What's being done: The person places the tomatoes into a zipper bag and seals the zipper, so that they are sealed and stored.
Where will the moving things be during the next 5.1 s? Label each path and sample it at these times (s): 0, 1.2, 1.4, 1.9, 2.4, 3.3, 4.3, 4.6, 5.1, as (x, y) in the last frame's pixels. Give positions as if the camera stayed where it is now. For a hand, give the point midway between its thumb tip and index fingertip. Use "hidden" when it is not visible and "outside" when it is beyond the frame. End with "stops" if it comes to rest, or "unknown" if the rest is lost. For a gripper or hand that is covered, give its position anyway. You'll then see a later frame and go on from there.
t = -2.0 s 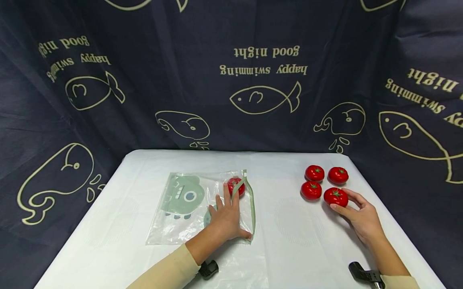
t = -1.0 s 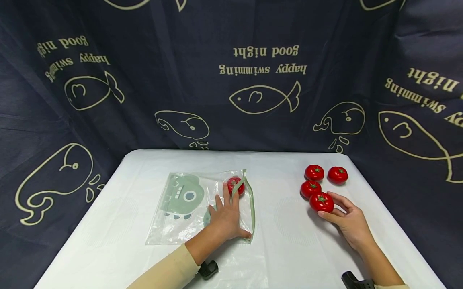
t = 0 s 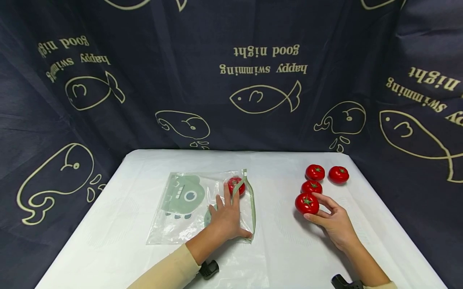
red tomato: (237, 186) (237, 186) (237, 186) (237, 186) (237, 186) (237, 186) (233, 185) (230, 184) (227, 183)
red tomato: (307, 204) (282, 199) (278, 198) (271, 198) (266, 198) (255, 196) (251, 194) (248, 193) (245, 193)
right hand: (310, 205) (285, 200) (281, 199) (274, 199) (268, 200) (258, 197) (255, 195) (252, 195) (250, 194)

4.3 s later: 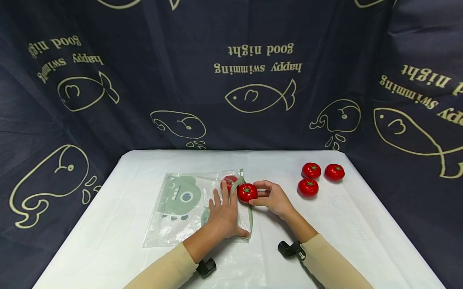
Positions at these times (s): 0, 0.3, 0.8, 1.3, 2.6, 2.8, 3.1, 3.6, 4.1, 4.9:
red tomato: (229, 185) (227, 184) (223, 183) (220, 182) (214, 181) stops
red tomato: (247, 193) (245, 192) (242, 192) (239, 191) (231, 189) stops
right hand: (251, 194) (248, 194) (246, 193) (244, 194) (244, 191) (249, 191) (258, 190) (274, 191) (295, 190) (313, 188)

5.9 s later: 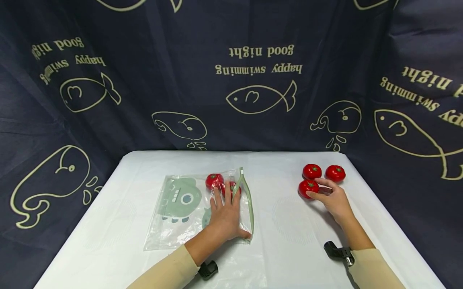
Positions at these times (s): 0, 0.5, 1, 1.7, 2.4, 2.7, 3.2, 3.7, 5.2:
red tomato: (309, 189) (308, 189) (309, 189) (308, 190) (304, 195) (300, 197) (291, 198) (279, 198) (256, 198)
right hand: (314, 185) (310, 186) (310, 187) (309, 188) (306, 194) (304, 196) (293, 200) (283, 201) (260, 200)

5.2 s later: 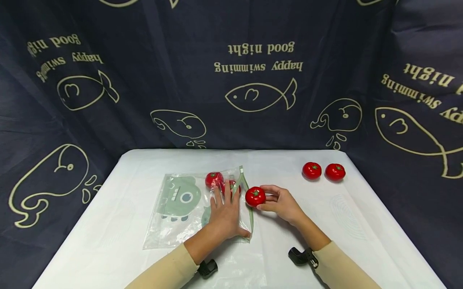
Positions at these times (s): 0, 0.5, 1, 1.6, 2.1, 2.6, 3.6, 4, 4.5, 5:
red tomato: (214, 181) (214, 181) (212, 180) (210, 180) (208, 181) (205, 181) (201, 182) stops
red tomato: (231, 189) (231, 189) (228, 189) (224, 191) (220, 193) (216, 193) (211, 195) stops
red tomato: (255, 197) (250, 196) (248, 195) (244, 194) (240, 194) (237, 194) (232, 194) stops
right hand: (259, 198) (254, 198) (252, 197) (249, 197) (246, 196) (244, 197) (248, 196) (264, 188) (288, 179) (311, 171)

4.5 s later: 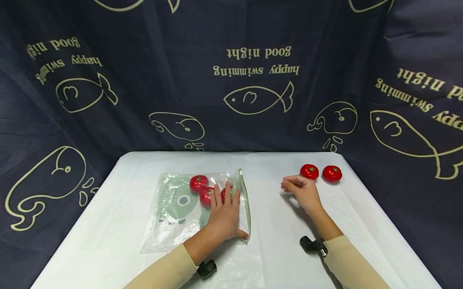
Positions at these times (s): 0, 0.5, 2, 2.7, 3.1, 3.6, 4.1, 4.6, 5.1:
right hand: (285, 181) (308, 173) (332, 167) (336, 169) unknown

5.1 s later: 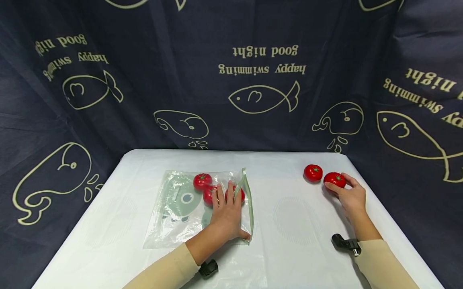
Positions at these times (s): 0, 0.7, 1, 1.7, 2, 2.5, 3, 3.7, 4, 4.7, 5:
red tomato: (235, 195) (235, 195) (235, 195) (235, 195) (235, 195) (235, 195) (235, 195) (235, 195) (235, 195) (230, 192) (226, 190)
red tomato: (334, 181) (327, 188) (321, 191) (298, 195) (291, 196) (279, 197) (269, 197) (258, 199) (255, 199) (249, 200) (243, 200)
right hand: (337, 177) (328, 185) (321, 188) (299, 196) (293, 197) (281, 198) (271, 199) (262, 200) (259, 201) (252, 201) (248, 202)

